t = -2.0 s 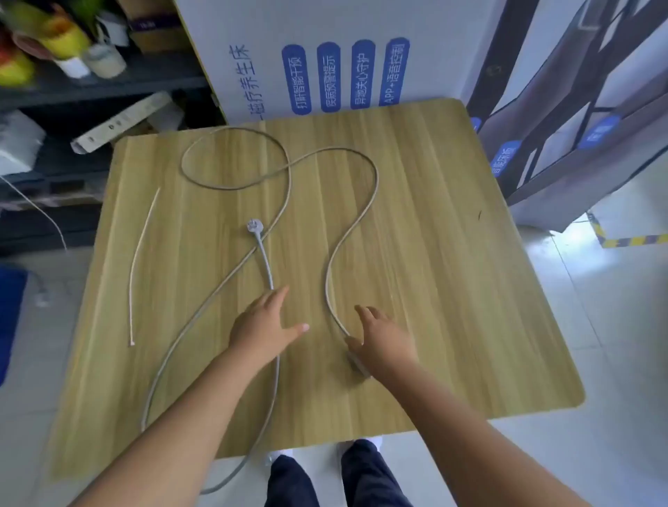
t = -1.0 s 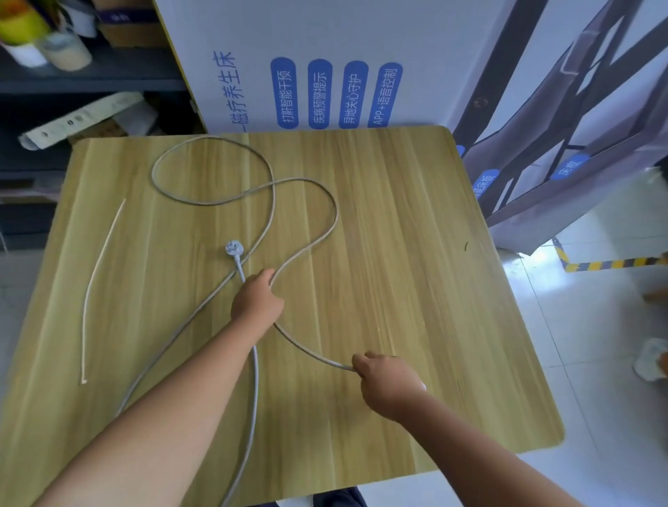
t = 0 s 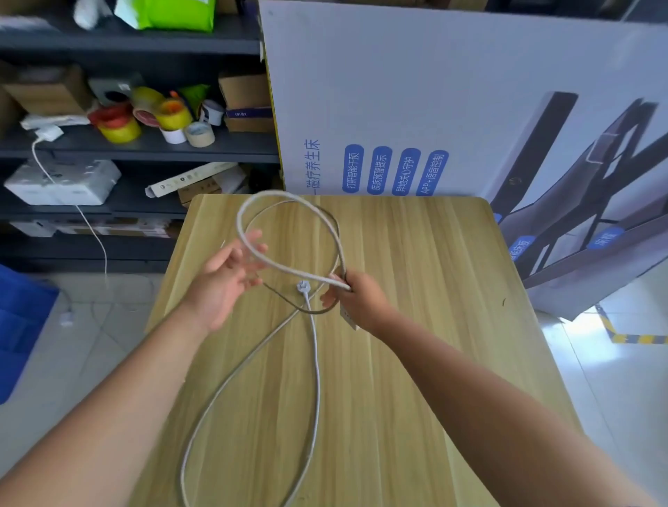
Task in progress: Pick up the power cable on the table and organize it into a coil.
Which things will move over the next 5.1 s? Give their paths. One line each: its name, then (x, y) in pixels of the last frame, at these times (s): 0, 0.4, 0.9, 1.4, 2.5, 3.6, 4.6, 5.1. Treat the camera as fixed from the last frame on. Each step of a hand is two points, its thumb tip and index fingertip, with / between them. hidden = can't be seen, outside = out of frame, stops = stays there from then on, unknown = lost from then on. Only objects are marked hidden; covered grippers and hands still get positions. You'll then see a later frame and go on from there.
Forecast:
grey power cable with socket and plug: (318, 279) (347, 340) (351, 380) (345, 310) (448, 259) (455, 258) (495, 276) (417, 273)
left hand: (245, 244)/(262, 239) (320, 329)/(328, 326) (307, 296)/(315, 286) (340, 312)/(341, 301) (298, 247)/(307, 262) (317, 331)/(326, 285) (337, 199)/(345, 190) (401, 241)/(406, 237)
right hand: (333, 278)/(327, 295) (376, 284)/(371, 305) (382, 301)/(368, 306) (333, 319)/(316, 325) (428, 271)/(425, 288) (440, 255)/(439, 292) (467, 281)/(471, 299) (398, 277)/(400, 254)

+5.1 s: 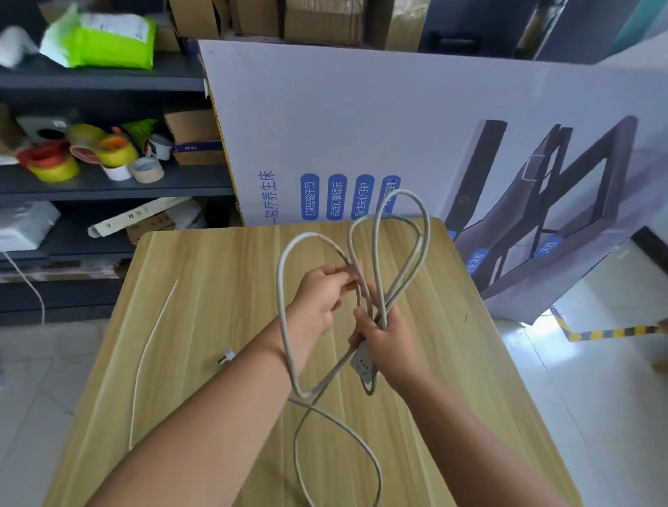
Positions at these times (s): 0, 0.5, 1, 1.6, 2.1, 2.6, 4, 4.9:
grey power cable with socket and plug: (376, 303) (391, 295) (353, 302) (402, 267) (504, 240) (471, 316) (446, 299) (405, 314)
left hand: (356, 273)/(360, 269) (266, 295)/(295, 295) (332, 284)/(332, 286) (323, 395)/(315, 377) (242, 380)/(238, 358) (328, 284)/(354, 294) (308, 315)/(318, 312) (345, 329)/(354, 321)
right hand: (355, 311)/(356, 287) (377, 297)/(370, 305) (329, 313)/(327, 297) (380, 243)/(385, 269) (480, 220)/(482, 242) (443, 314)/(455, 338) (413, 303)/(416, 308) (372, 309)/(374, 329)

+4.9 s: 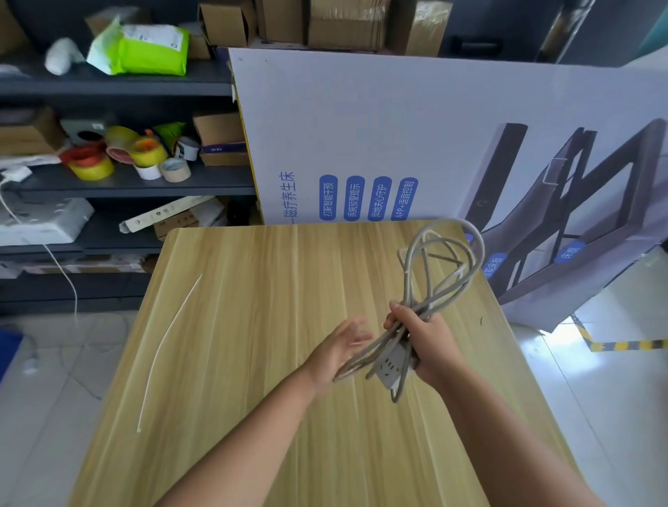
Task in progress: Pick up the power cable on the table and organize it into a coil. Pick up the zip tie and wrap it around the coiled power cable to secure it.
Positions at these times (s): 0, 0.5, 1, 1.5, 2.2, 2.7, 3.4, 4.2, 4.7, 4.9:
grey power cable with socket and plug: (420, 310) (425, 313) (403, 313) (390, 304) (343, 322) (310, 322) (347, 313) stops
long white zip tie: (160, 347) (160, 347) (160, 347) (160, 347) (158, 344) (286, 324) (386, 315) (393, 322) (390, 329) (318, 365)
left hand: (361, 322)/(369, 316) (333, 337)/(339, 332) (355, 307)/(366, 306) (317, 392)/(322, 415) (142, 412)/(129, 415) (225, 351)/(232, 356) (277, 344)/(284, 323) (327, 326)/(336, 328) (284, 304)/(288, 308) (276, 313)/(283, 319)
right hand: (387, 304)/(389, 323) (392, 322)/(402, 341) (376, 317)/(373, 326) (359, 301)/(363, 318) (320, 325)/(325, 347) (286, 329)/(294, 349) (317, 315)/(325, 336) (319, 317)/(321, 329) (323, 319)/(327, 326) (320, 322)/(321, 319)

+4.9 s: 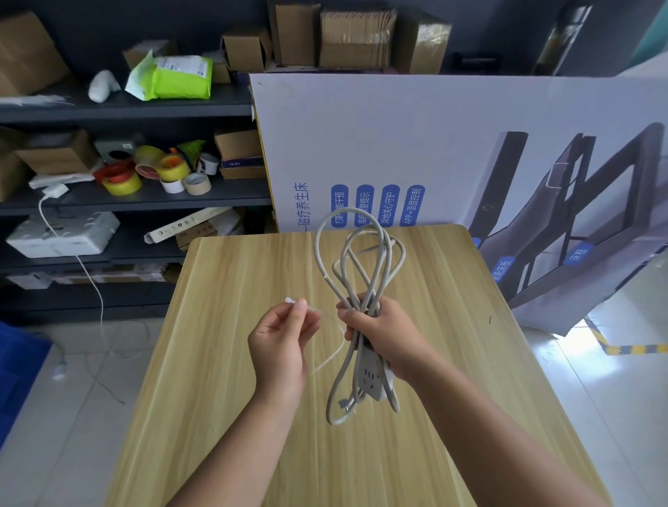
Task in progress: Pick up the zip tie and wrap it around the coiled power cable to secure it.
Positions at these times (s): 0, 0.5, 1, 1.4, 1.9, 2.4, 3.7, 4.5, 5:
grey power cable with socket and plug: (366, 306) (364, 307) (362, 310) (355, 318) (349, 337) (331, 331) (310, 353) (309, 345) (305, 351)
long white zip tie: (339, 348) (325, 304) (363, 313) (342, 351) (397, 340) (360, 333) (381, 365) (383, 336) (385, 332)
left hand: (301, 304)/(308, 309) (344, 318)/(325, 279) (376, 333)/(376, 290) (372, 329)/(392, 319) (364, 321)/(384, 320) (339, 300)/(356, 303) (258, 291)/(307, 331) (246, 281)/(299, 319) (275, 288)/(297, 327)
right hand: (340, 311)/(341, 310) (339, 312)/(342, 322) (341, 328)/(346, 340) (338, 336)/(337, 346) (333, 353)/(327, 355) (339, 338)/(338, 333) (416, 268)/(402, 257) (363, 337)/(352, 334) (455, 306)/(462, 282)

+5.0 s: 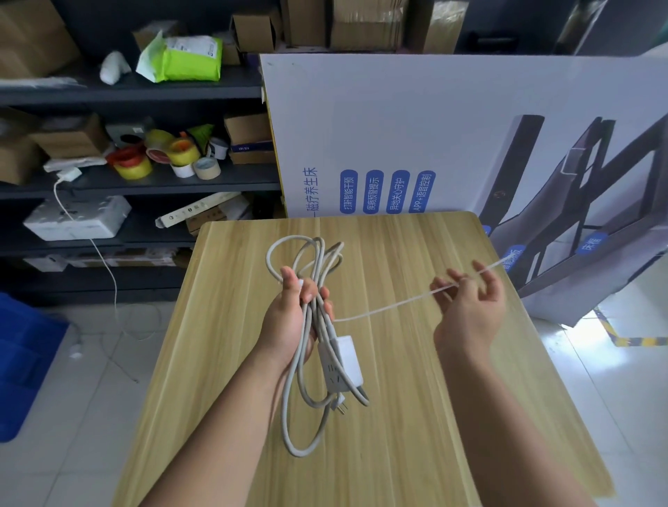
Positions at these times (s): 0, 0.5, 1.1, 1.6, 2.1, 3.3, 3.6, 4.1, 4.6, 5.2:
grey power cable with socket and plug: (315, 326) (324, 328) (331, 328) (330, 328) (329, 327) (326, 333) (327, 337) (326, 339) (323, 336) (308, 337)
long white zip tie: (397, 304) (370, 344) (329, 286) (329, 287) (368, 343) (332, 300) (330, 297) (338, 307) (344, 273) (400, 252)
left hand: (287, 264)/(308, 304) (317, 267)/(340, 296) (328, 257)/(353, 282) (333, 257)/(351, 284) (341, 255)/(352, 283) (327, 273)/(334, 308) (331, 279)/(329, 317) (322, 284)/(329, 315) (320, 285)/(319, 316) (323, 297)/(327, 276)
right hand: (464, 286)/(472, 263) (379, 268)/(364, 261) (342, 291)/(332, 283) (337, 292)/(332, 286) (333, 292)/(339, 290) (332, 291)/(340, 296) (334, 288)/(345, 302) (355, 243)/(367, 260) (381, 167)/(398, 193) (532, 134)/(532, 156)

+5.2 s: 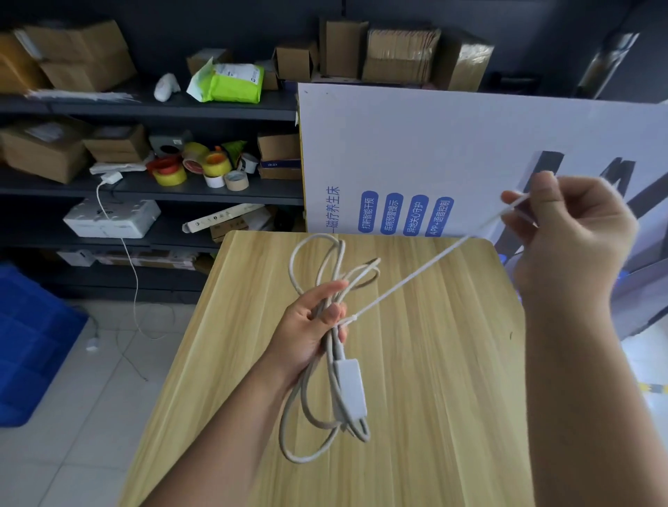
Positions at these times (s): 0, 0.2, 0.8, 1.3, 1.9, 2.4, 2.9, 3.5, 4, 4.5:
grey power cable with socket and plug: (332, 340) (331, 340) (340, 341) (328, 331) (360, 308) (374, 310) (388, 324) (364, 364) (327, 389) (335, 390)
long white zip tie: (423, 269) (425, 277) (429, 269) (438, 279) (396, 268) (395, 254) (408, 232) (351, 284) (328, 332) (333, 338)
left hand: (350, 304)/(352, 287) (350, 304)/(355, 280) (363, 313)/(364, 287) (335, 309)/(346, 285) (343, 275)/(368, 265) (361, 295)/(347, 265) (308, 295)/(311, 300) (306, 373)/(299, 365) (276, 393)/(270, 391) (288, 394)/(278, 399)
right hand: (548, 173)/(547, 192) (542, 209)/(543, 223) (543, 208)/(539, 223) (569, 235)/(565, 248) (386, 335)/(389, 310) (397, 344)/(391, 314) (432, 346)/(418, 323) (403, 369)/(389, 358) (356, 398)/(348, 384) (357, 394)/(351, 382)

